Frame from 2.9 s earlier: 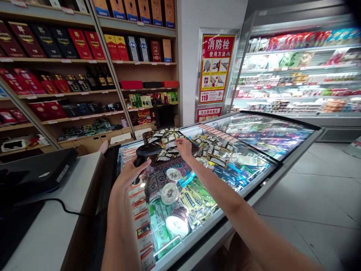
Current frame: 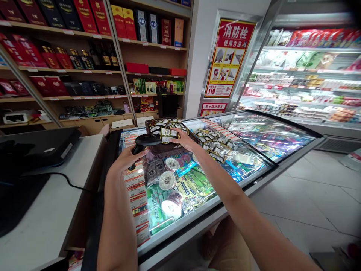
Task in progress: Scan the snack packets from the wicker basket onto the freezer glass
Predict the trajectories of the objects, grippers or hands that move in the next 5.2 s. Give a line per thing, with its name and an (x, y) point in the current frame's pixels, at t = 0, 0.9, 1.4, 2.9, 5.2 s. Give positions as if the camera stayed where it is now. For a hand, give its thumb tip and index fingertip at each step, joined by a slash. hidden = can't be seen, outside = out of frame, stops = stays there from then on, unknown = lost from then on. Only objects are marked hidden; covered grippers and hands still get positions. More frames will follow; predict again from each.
black handheld barcode scanner: (146, 142) (161, 144) (149, 131) (145, 129) hidden
gold-edged snack packet: (168, 135) (195, 139) hidden hidden hidden
left hand: (150, 151)/(146, 151) (167, 154)/(160, 154) (154, 139)/(148, 139) (150, 137)/(145, 138) unknown
right hand: (169, 140)/(169, 129) (194, 141)/(197, 135) (196, 131)/(198, 129) (175, 140)/(173, 134) (175, 136)/(181, 137)

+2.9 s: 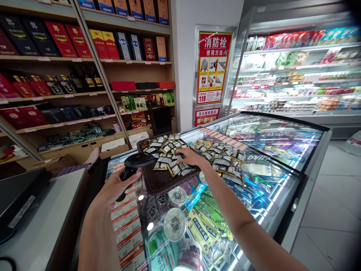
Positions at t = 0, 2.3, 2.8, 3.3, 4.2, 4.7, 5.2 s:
black handheld barcode scanner: (137, 163) hidden (134, 162) (149, 162) (132, 160) (142, 160) (142, 160)
gold-edged snack packet: (187, 171) (185, 170) (181, 163) (179, 158) hidden hidden hidden
right hand: (178, 163)/(175, 156) (177, 158)/(184, 157) (178, 157)/(180, 150) (177, 150)/(180, 150) (187, 150)/(189, 145) (190, 152)/(188, 148) (192, 151)/(189, 151)

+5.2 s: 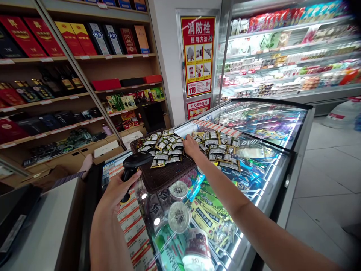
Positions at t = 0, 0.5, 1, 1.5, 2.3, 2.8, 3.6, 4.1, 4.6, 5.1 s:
gold-edged snack packet: hidden hidden (187, 158) (178, 151) (196, 133) hidden hidden hidden hidden hidden
gold-edged snack packet: (175, 152) (175, 152) (175, 152) (175, 152) (175, 152) (175, 152) (172, 149) (171, 150) (202, 131) hidden
right hand: (187, 144)/(184, 145) (178, 138)/(181, 145) (183, 155)/(185, 150) (176, 141)/(181, 143) (204, 128)/(204, 127) (180, 149)/(183, 146) (178, 143)/(177, 143) (175, 144)/(176, 143) (209, 131)/(207, 126) (181, 144)/(183, 143)

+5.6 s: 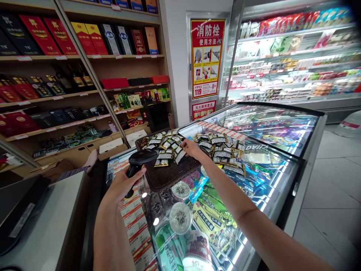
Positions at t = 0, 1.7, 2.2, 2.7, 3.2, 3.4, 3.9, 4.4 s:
gold-edged snack packet: (165, 156) (165, 156) (164, 156) (170, 152) (176, 146) (176, 147) (176, 147) (216, 128)

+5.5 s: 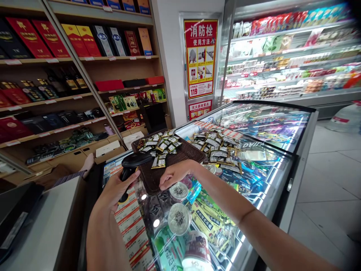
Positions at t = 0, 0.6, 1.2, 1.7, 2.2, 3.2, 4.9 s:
dark brown wicker basket: (166, 161) (167, 175) stops
gold-edged snack packet: hidden (165, 153) (165, 153) (168, 160) (171, 166) (172, 169) hidden
left hand: (143, 170)/(135, 176) (143, 170)/(135, 174) (147, 169)/(140, 171) (147, 170)/(141, 171) (147, 170)/(142, 170) (148, 170)/(141, 172) (144, 171)/(136, 173)
right hand: (162, 188)/(164, 190) (167, 165)/(167, 166) (175, 147)/(175, 149) unknown

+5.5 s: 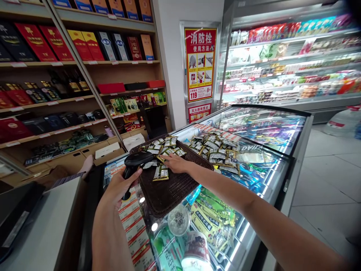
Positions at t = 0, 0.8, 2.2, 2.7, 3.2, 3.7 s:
gold-edged snack packet: (164, 158) (177, 154) hidden hidden hidden hidden
right hand: (168, 166)/(163, 166) (176, 147)/(178, 151) unknown

